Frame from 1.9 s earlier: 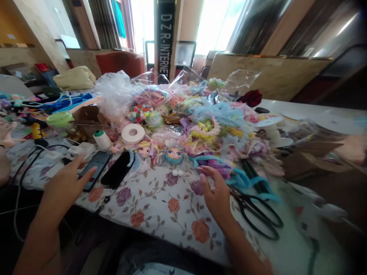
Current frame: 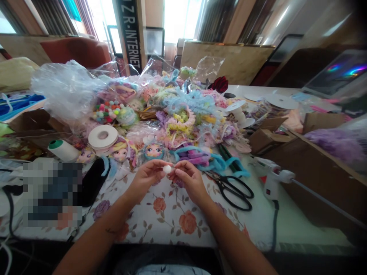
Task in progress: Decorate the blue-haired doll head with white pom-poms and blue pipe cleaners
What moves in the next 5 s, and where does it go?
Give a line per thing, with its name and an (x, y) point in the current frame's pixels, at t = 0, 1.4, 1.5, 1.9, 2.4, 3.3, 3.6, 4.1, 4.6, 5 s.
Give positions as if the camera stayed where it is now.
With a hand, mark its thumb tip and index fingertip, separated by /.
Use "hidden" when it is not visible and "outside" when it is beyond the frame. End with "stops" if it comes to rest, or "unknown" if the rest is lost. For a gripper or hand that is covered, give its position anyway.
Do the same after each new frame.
small white pom-pom: (167, 170) (173, 173) (173, 173) (172, 171) (173, 174) (174, 175) (172, 173) (175, 173) (175, 174) (178, 170)
left hand: (166, 172)/(167, 166) (166, 173)/(170, 173) (165, 173)/(169, 175) (167, 171)/(169, 172) (166, 173)/(169, 174) (167, 172)/(168, 177) (166, 170)/(166, 175) (168, 172)/(169, 173) (167, 173)/(170, 174) (169, 180)/(168, 186)
right hand: (176, 169)/(176, 168) (170, 171)/(172, 174) (169, 171)/(171, 176) (171, 169)/(173, 173) (169, 171)/(172, 176) (170, 172)/(173, 177) (170, 170)/(173, 174) (171, 171)/(174, 174) (172, 171)/(175, 174) (174, 168)/(177, 172)

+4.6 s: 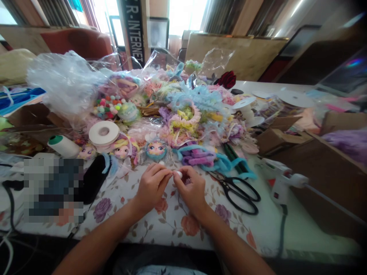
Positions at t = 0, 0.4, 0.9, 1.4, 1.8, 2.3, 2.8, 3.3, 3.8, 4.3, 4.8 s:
small white pom-pom: (178, 174) (181, 171) (180, 168) (180, 166) (177, 170) (178, 172) (176, 171) stops
left hand: (170, 173)/(173, 174) (172, 181)/(171, 187) (123, 257)/(130, 259) (171, 162)/(171, 169) (178, 173)/(178, 167) (177, 169)/(175, 172) (175, 174)/(175, 171) stops
right hand: (175, 171)/(177, 174) (178, 168)/(181, 172) (183, 165)/(179, 163) (183, 168)/(182, 163) (180, 168)/(179, 167) (177, 173)/(179, 171) (175, 173)/(177, 171) stops

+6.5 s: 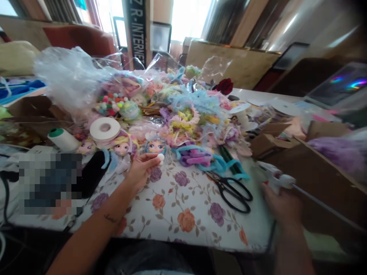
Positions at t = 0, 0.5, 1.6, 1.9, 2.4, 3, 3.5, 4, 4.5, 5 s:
small white pom-pom: (161, 157) (154, 152) (157, 155) (157, 155) (156, 155) (156, 154) (153, 153) (152, 151) (152, 152) (156, 155)
white hot glue gun: (276, 180) (191, 172) (186, 177) (186, 176) (185, 176) (183, 177) (283, 182) (277, 180) (268, 178) (268, 178)
left hand: (162, 158)/(157, 156) (155, 153)/(149, 152) (158, 156)/(154, 154) (158, 156)/(154, 154) (158, 155)/(153, 153) (157, 155)/(152, 152) (154, 153)/(148, 151) (152, 153)/(147, 151) (152, 153)/(147, 151) (157, 156)/(152, 153)
right hand: (262, 184)/(275, 191) (179, 186)/(175, 179) (176, 184)/(175, 192) (176, 184)/(176, 193) (175, 184)/(177, 194) (176, 185)/(174, 187) (260, 185)/(256, 185) (263, 189)/(270, 192) (181, 174)/(177, 174) (175, 168)/(174, 170)

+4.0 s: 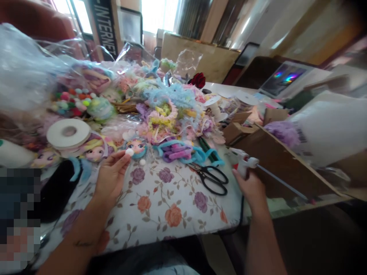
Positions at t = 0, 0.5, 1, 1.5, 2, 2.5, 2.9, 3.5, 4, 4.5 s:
small white pom-pom: (130, 152) (129, 152) (134, 155) (144, 161) (149, 164) stops
left hand: (130, 154)/(123, 152) (130, 154)/(124, 153) (136, 156)/(130, 154) (145, 162)/(140, 159) (150, 166)/(146, 163) (151, 167)/(148, 164) (152, 168)/(148, 164) (153, 169)/(148, 165) (151, 167)/(147, 163) (152, 169)/(149, 162)
right hand: (234, 170)/(239, 172) (164, 170)/(159, 171) (157, 165)/(156, 167) (156, 164)/(154, 166) (155, 167)/(155, 169) (154, 168)/(153, 170) (154, 168)/(153, 170) (154, 167)/(153, 169) (154, 166)/(154, 163) (155, 167)/(153, 168)

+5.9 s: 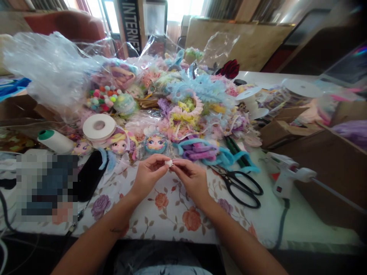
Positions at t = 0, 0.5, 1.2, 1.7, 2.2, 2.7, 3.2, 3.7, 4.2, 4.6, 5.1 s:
small white pom-pom: (169, 163) (172, 165) (169, 165) (172, 166) (173, 164) (173, 164) (173, 167) (174, 167) (171, 169) (173, 166) (176, 168)
short string of pearl beads: (171, 167) (173, 168) (172, 168) (173, 170) (172, 170) (173, 169) (174, 173) (179, 169) (177, 173) (179, 167) (177, 171)
left hand: (171, 164)/(171, 160) (173, 167)/(174, 164) (171, 166)/(168, 165) (173, 167)/(173, 166) (172, 166)/(176, 163) (172, 166)/(175, 163) (173, 167)/(176, 163) (175, 170)/(174, 166) (174, 172)/(173, 171) (179, 168)/(175, 164) (179, 170)/(177, 168)
right hand: (173, 166)/(171, 164) (175, 167)/(171, 167) (171, 169)/(169, 164) (175, 168)/(171, 168) (173, 166)/(174, 166) (173, 168)/(173, 167) (175, 171)/(176, 166) (178, 170)/(178, 159) (177, 171)/(172, 161) (179, 168)/(184, 154) (181, 167)/(178, 157)

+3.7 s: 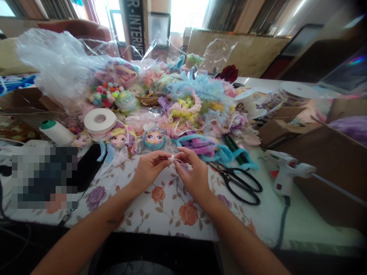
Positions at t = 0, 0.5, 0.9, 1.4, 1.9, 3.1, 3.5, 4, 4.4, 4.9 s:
short string of pearl beads: (177, 160) (175, 165) (177, 158) (175, 162) (176, 164) (172, 169) (167, 165) (167, 163) stops
right hand: (176, 161)/(176, 149) (175, 163)/(170, 152) (176, 158)/(181, 144) (178, 159)/(176, 148) (176, 159)/(181, 143) (173, 159)/(174, 157) (174, 158)/(176, 157) (171, 157)/(169, 154) (175, 160)/(175, 158) (176, 163)/(173, 157)

